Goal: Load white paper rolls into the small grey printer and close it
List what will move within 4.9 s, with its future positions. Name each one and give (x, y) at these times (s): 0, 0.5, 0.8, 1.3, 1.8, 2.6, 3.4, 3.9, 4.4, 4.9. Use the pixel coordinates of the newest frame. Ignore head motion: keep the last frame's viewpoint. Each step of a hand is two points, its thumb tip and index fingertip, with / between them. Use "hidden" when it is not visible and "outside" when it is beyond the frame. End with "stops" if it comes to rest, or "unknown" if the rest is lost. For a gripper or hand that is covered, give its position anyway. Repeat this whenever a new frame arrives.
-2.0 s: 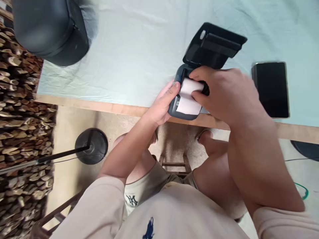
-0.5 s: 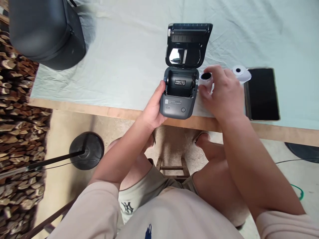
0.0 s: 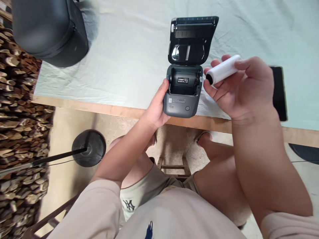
small grey printer: (183, 87) (184, 88) (187, 91) (182, 88) (188, 91) (183, 90) (189, 93) (185, 90) (177, 82) (178, 85)
white paper roll with narrow core: (243, 70) (243, 70) (243, 70) (243, 70) (243, 70) (243, 70) (243, 70) (243, 70) (243, 70) (237, 72)
white paper roll with wide black core: (223, 70) (233, 58) (195, 84) (182, 88) (186, 106) (180, 105) (191, 90) (227, 64) (214, 71) (203, 82)
left hand: (160, 75)/(184, 76) (166, 75)/(185, 76) (178, 78)/(184, 83) (183, 89)/(179, 85) (185, 106)/(179, 88) (163, 74)/(180, 82) (180, 79)/(186, 86) (170, 78)/(181, 86) (158, 73)/(176, 81) (161, 76)/(175, 82)
right hand: (224, 68)/(214, 62) (207, 77)/(226, 34) (197, 90)/(188, 83) (182, 95)/(182, 98) (235, 59)/(230, 30) unknown

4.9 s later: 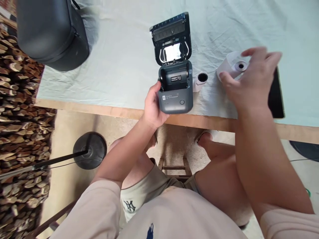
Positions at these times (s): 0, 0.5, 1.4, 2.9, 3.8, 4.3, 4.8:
small grey printer: (175, 84) (176, 84) (182, 87) (180, 92) (181, 92) (184, 91) (188, 94)
white paper roll with narrow core: (233, 70) (241, 59) hidden (177, 108) (176, 106) (184, 90) (192, 95)
left hand: (159, 76)/(173, 81) (154, 77)/(172, 81) (171, 80)/(178, 84) (176, 84)/(177, 87) (164, 75)/(179, 82) (175, 81)/(179, 85) (179, 85)/(183, 84)
right hand: (224, 81)/(241, 55) (236, 60)/(237, 52) (195, 85)/(205, 59) (185, 96)/(185, 73) (189, 104)/(187, 68) (212, 62)/(225, 71) (198, 100)/(190, 83)

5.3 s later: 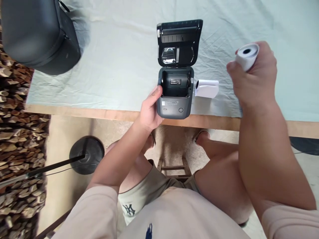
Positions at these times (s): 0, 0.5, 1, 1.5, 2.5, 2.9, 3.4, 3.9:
white paper roll with narrow core: (246, 58) (227, 69) (230, 66) (235, 62) stops
white paper roll with wide black core: (207, 88) (207, 88) (203, 88) (241, 40) (176, 83) (171, 83) hidden (191, 59)
left hand: (157, 82)/(167, 76) (160, 81)/(172, 83) (160, 80)/(174, 79) (160, 80)/(172, 80) (170, 81)/(175, 83) (172, 84)/(175, 83) (169, 81)/(176, 84) (165, 80)/(176, 82)
right hand: (224, 67)/(231, 57) (223, 74)/(227, 52) (201, 83)/(201, 77) (248, 47)/(248, 32) (188, 89)/(189, 74) (188, 85)/(185, 76) (189, 78)/(200, 67) (198, 68)/(212, 53)

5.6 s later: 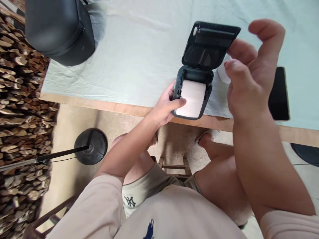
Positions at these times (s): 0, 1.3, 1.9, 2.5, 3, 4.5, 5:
small grey printer: (192, 90) (188, 89) (191, 95) (184, 86) (185, 85) (188, 86) (191, 90)
white paper roll with narrow core: (225, 69) (225, 69) (225, 69) (225, 69) (235, 70) (260, 54) (198, 80)
white paper roll with wide black core: (193, 93) (188, 97) (197, 95) (226, 74) (213, 90) stops
left hand: (191, 99)/(187, 86) (169, 75)/(184, 77) (187, 83)/(192, 83) (166, 76)/(182, 73) (165, 77)/(182, 76) (173, 74)/(186, 74) (185, 80)/(187, 81)

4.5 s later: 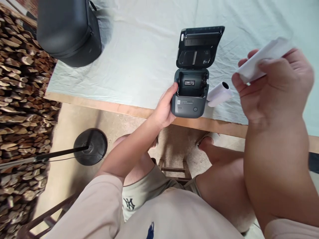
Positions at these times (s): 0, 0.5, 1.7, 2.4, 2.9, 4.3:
small grey printer: (190, 90) (194, 93) (192, 92) (188, 94) (197, 94) (192, 91)
white paper roll with narrow core: (260, 62) (201, 84) (191, 106) (185, 106) (199, 92) (245, 81)
left hand: (176, 78)/(189, 78) (188, 84)/(190, 85) (191, 94)/(185, 86) (171, 78)/(186, 87) (186, 81)/(192, 89) (178, 82)/(190, 87)
right hand: (217, 69)/(228, 59) (201, 90)/(198, 86) (201, 87)/(205, 67) (200, 99)/(199, 74) (228, 73)/(244, 77) (242, 81)/(237, 60)

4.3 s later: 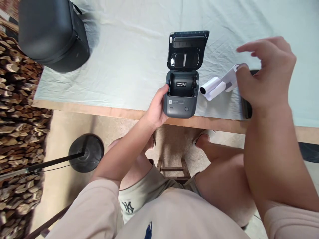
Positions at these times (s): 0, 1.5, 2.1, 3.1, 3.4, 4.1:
white paper roll with narrow core: (231, 78) (237, 75) stops
white paper roll with wide black core: (211, 87) (189, 84) (190, 83) (186, 97) (183, 109) (179, 106)
left hand: (167, 82)/(180, 87) (174, 83)/(178, 88) (176, 84)/(180, 87) (188, 100)/(179, 91) (179, 91)/(178, 87) (164, 83)/(176, 87)
right hand: (229, 78)/(223, 58) (190, 87)/(197, 82) (193, 93)/(192, 81) (219, 67)/(217, 45) (179, 90)/(185, 70) (182, 98)/(185, 68)

